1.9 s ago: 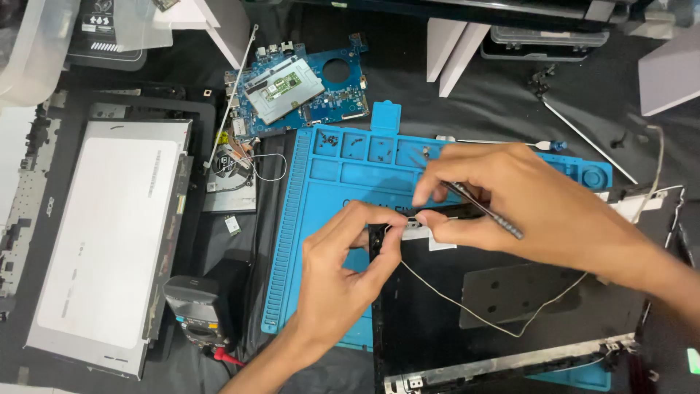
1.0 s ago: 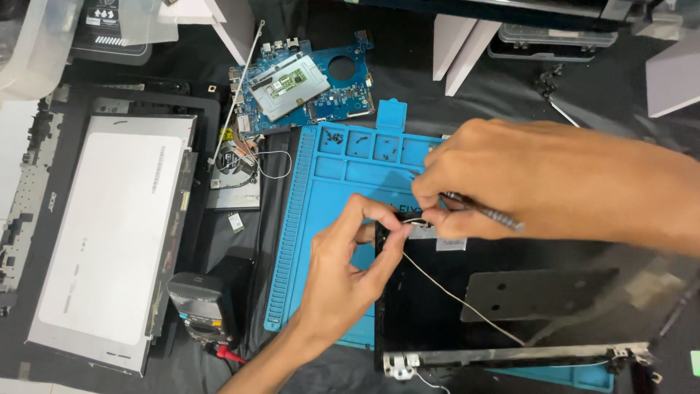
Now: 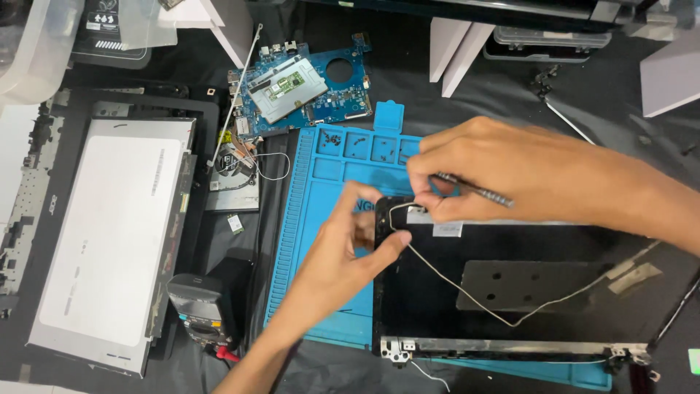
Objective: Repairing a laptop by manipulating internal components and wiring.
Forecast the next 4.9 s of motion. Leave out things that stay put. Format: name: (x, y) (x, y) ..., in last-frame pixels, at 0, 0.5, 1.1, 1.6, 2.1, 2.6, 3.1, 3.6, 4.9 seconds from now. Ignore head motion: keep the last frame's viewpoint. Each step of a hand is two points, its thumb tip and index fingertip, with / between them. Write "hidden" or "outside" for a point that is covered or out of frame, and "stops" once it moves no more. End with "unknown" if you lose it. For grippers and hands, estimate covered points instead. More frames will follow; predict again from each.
black laptop display lid: (523, 285) (515, 301) (433, 338) (463, 363) (468, 365) (467, 369) (460, 369) (466, 371) (457, 373)
metal tweezers: (462, 185) (488, 155) (540, 251) (587, 287) (587, 288) (589, 288) (582, 285) (585, 291) (576, 296)
thin white antenna wire: (459, 289) (439, 281) (432, 308) (463, 346) (458, 367) (459, 378) (453, 375) (466, 375) (514, 284)
left hand: (407, 238)/(384, 211) (401, 210)/(387, 212) (463, 227)/(453, 207) (479, 291)/(499, 265) (496, 283)/(505, 271) (504, 288)/(503, 278) (498, 286)/(498, 274) (497, 287)/(498, 273) (500, 294)/(497, 285)
right hand: (427, 216)/(441, 196) (453, 188)/(456, 176) (501, 241)/(495, 244) (543, 284)/(524, 272) (537, 285)/(523, 272) (534, 289)/(533, 284) (528, 291)/(529, 283) (524, 308)/(528, 281) (525, 313)/(518, 287)

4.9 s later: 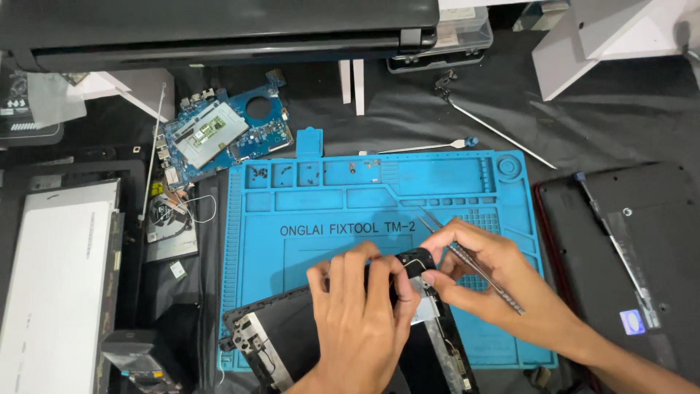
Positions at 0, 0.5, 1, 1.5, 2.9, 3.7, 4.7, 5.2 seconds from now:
thin white antenna wire: (415, 260) (410, 271) (409, 260) (414, 262) (403, 273) (411, 270) (418, 266) (422, 266)
left hand: (403, 272)/(392, 264) (399, 281)/(389, 268) (396, 265)/(390, 256) (399, 268)/(393, 257) (387, 288)/(373, 259) (408, 311)/(411, 287) (408, 291)/(401, 269) (400, 307)/(404, 268)
right hand: (430, 286)/(423, 263) (426, 291)/(421, 271) (421, 282)/(416, 268) (429, 268)/(428, 269) (430, 277)/(431, 271) (430, 273)/(430, 268) (421, 287)/(427, 272) (424, 289)/(428, 272)

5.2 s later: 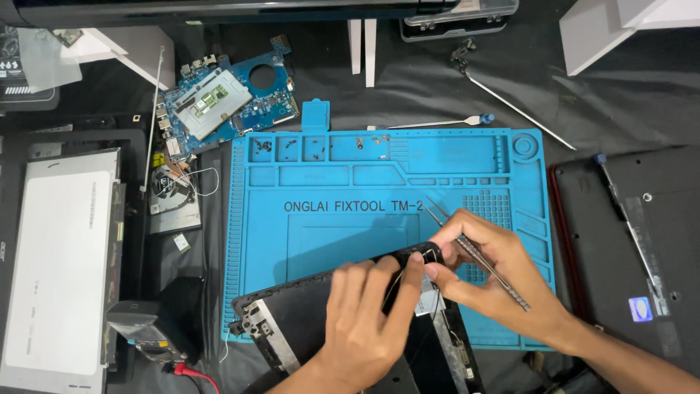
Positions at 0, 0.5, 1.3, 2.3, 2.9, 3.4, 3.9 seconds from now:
left hand: (406, 293)/(412, 253) (417, 265)/(409, 248) (414, 275)/(401, 258) (408, 269)/(399, 259) (405, 263)/(399, 252) (404, 266)/(398, 257) (410, 270)/(402, 262)
right hand: (431, 276)/(436, 258) (431, 264)/(443, 265) stops

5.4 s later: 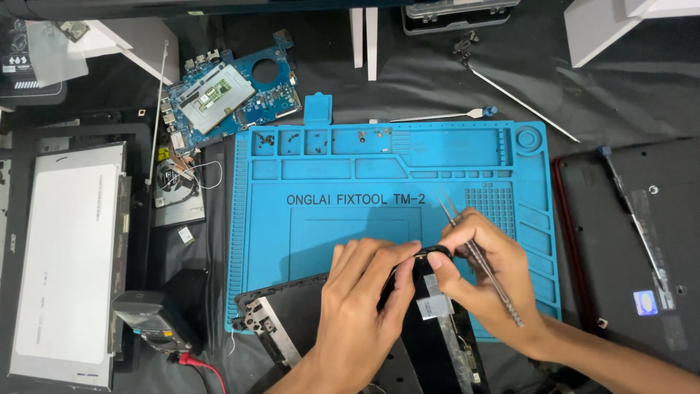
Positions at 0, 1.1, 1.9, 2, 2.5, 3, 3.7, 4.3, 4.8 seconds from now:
metal tweezers: (480, 260) (473, 255) (467, 250) (467, 250) (465, 252) (465, 253) (475, 241) (476, 244) (481, 242)
thin white antenna wire: (421, 256) (420, 251) (418, 244) (418, 244) (420, 246) (419, 247) (426, 240) (427, 245) (429, 261)
left hand: (410, 268)/(415, 247) (403, 268)/(401, 251) (402, 261)/(388, 251) (396, 258)/(387, 248) (405, 257)/(395, 247) (395, 280)/(399, 260) (413, 259)/(409, 236) (411, 259)/(411, 245) (409, 267)/(409, 253)
right hand: (431, 261)/(444, 257) (432, 271)/(435, 261) (429, 270)/(426, 253) (430, 270)/(427, 251) (428, 275)/(422, 254) (429, 273)/(420, 252) (436, 264)/(429, 244) (441, 264)/(430, 247) (444, 254)/(434, 249)

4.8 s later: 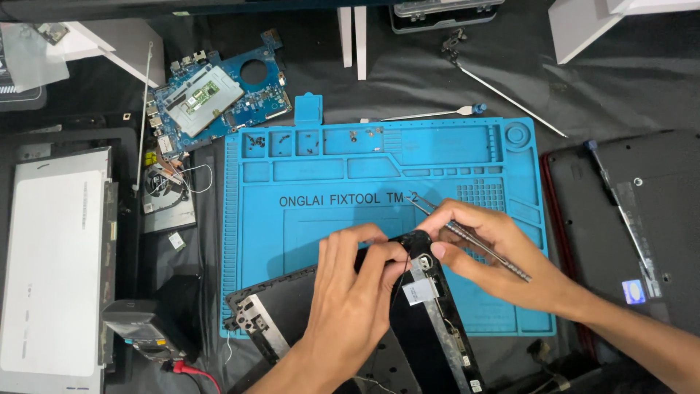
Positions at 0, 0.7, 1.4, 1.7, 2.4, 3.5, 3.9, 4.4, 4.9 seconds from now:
metal tweezers: (470, 238) (467, 238) (465, 242) (466, 242) (468, 246) stops
left hand: (400, 265)/(399, 251) (400, 263)/(400, 249) (403, 260)/(396, 244) (404, 265)/(397, 249) (406, 263)/(400, 247) (414, 269)/(402, 259) (410, 274)/(400, 258) (407, 266)/(396, 250) (406, 270)/(394, 251)
right hand: (434, 251)/(425, 246) (433, 260)/(419, 249) (430, 261)/(423, 246) (429, 261)/(420, 248) (428, 265)/(424, 251) (431, 257)/(434, 251) (425, 261)/(432, 252) stops

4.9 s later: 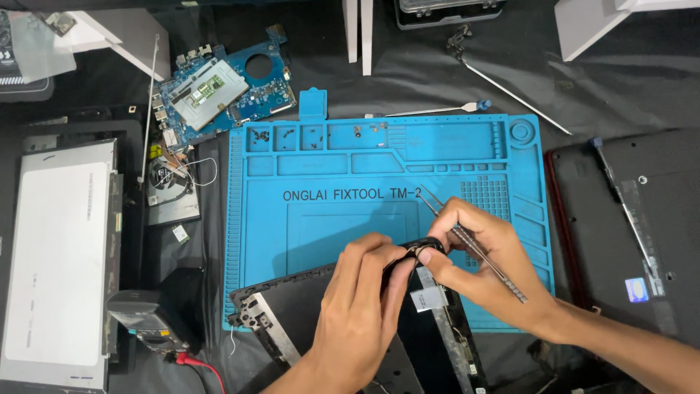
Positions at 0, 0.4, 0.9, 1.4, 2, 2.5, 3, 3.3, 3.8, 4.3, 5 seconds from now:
left hand: (407, 266)/(397, 247) (399, 270)/(390, 256) (410, 273)/(401, 261) (414, 273)/(405, 262) (417, 277)/(408, 265) (418, 277)/(409, 267) (415, 284)/(411, 271) (417, 284)/(411, 271) (418, 290)/(417, 265) (419, 285)/(414, 269) (399, 269)/(399, 254)
right hand: (424, 258)/(435, 252) (421, 254)/(435, 251) (425, 252)/(432, 247) (430, 251)/(427, 253) (434, 259)/(434, 253) (432, 261)/(434, 253) (432, 264)/(428, 246) (432, 264)/(429, 249) (431, 265)/(430, 250) (433, 266)/(430, 251) (443, 259)/(421, 246)

